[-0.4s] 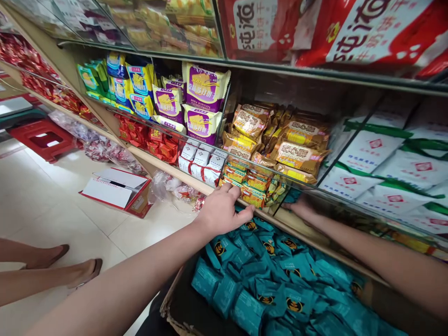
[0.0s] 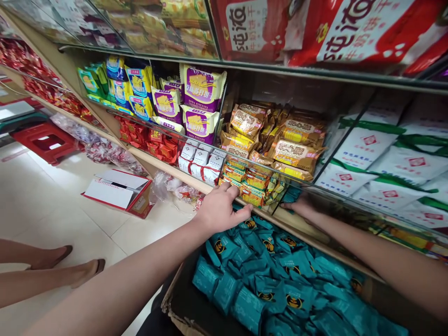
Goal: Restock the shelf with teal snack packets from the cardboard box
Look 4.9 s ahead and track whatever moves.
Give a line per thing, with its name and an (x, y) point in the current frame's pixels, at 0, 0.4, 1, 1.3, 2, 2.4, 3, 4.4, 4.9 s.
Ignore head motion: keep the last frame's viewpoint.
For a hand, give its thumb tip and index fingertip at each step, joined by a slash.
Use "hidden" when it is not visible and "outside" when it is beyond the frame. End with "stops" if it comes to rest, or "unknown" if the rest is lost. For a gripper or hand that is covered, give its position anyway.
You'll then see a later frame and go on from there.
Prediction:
teal snack packet: hidden hidden hidden hidden (339, 325) outside (333, 231) hidden (288, 197)
left hand: (249, 207)/(237, 200) (249, 206)/(236, 200) (249, 205)/(236, 201) (248, 206)/(242, 187) (347, 314)/(319, 305) (347, 326)/(325, 323) (249, 191)/(238, 199) (246, 194)/(239, 201) (245, 194)/(238, 201)
right hand: (281, 202)/(288, 197) (285, 197)/(289, 192) (304, 303)/(296, 282) (320, 296)/(312, 295) (370, 330)/(350, 315) outside/(350, 317) (336, 231)/(331, 224) unknown

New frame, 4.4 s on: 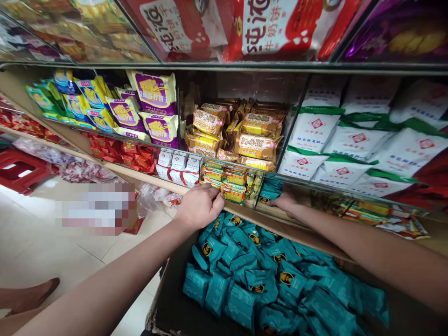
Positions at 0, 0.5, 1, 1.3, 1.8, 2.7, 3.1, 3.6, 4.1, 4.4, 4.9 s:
teal snack packet: hidden hidden hidden hidden hidden (285, 277) (295, 285) outside outside (381, 252) (269, 198)
left hand: (220, 194)/(216, 203) (220, 194)/(216, 203) (220, 195)/(216, 203) (221, 195)/(216, 204) (219, 193)/(214, 201) (217, 194)/(212, 201) (218, 196)/(217, 192) (319, 311)/(311, 315) (306, 313)/(308, 297) (223, 194)/(217, 195) (217, 190)/(212, 200)

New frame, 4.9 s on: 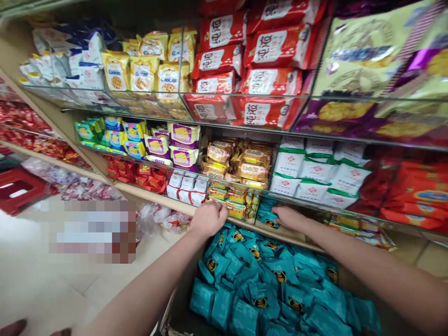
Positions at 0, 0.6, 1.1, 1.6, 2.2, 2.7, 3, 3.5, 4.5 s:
teal snack packet: hidden hidden hidden hidden (316, 315) (339, 327) (320, 329) (328, 333) (269, 217)
left hand: (227, 205)/(222, 214) (226, 205)/(222, 215) (225, 207)/(222, 216) (224, 205)/(220, 214) (225, 206)/(221, 212) (317, 292)/(312, 273) (326, 313)/(314, 298) outside/(317, 321) (237, 208)/(228, 217)
right hand: (277, 222)/(275, 220) (269, 222)/(270, 217) (269, 224)/(270, 220) (282, 227)/(281, 223) outside/(319, 312) (360, 325)/(330, 314) outside/(316, 306) outside/(334, 300) (274, 219)/(278, 217)

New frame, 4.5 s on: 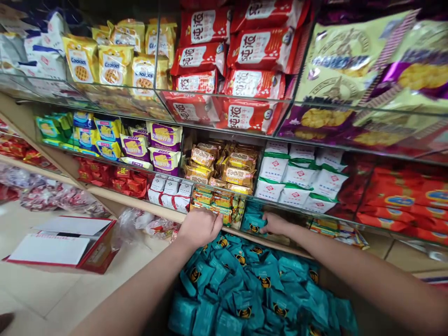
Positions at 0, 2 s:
left hand: (222, 215)/(212, 225) (234, 278)/(243, 258)
right hand: (260, 224)/(263, 223) outside/(303, 322)

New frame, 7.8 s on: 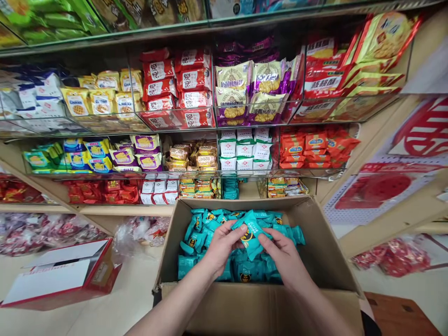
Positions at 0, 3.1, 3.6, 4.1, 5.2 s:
teal snack packet: (250, 234) (246, 184) stops
left hand: (247, 227)/(244, 227) (197, 193)/(192, 202) (197, 193)/(191, 202) (198, 193)/(192, 203) (244, 223)/(245, 236)

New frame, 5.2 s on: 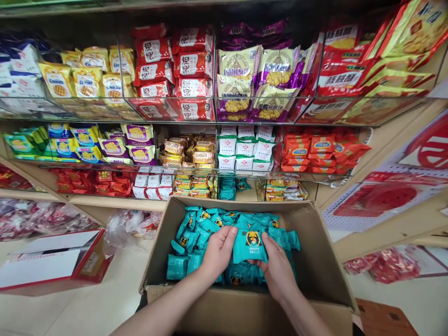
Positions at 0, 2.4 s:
left hand: (238, 228)/(238, 242) (193, 192)/(189, 201)

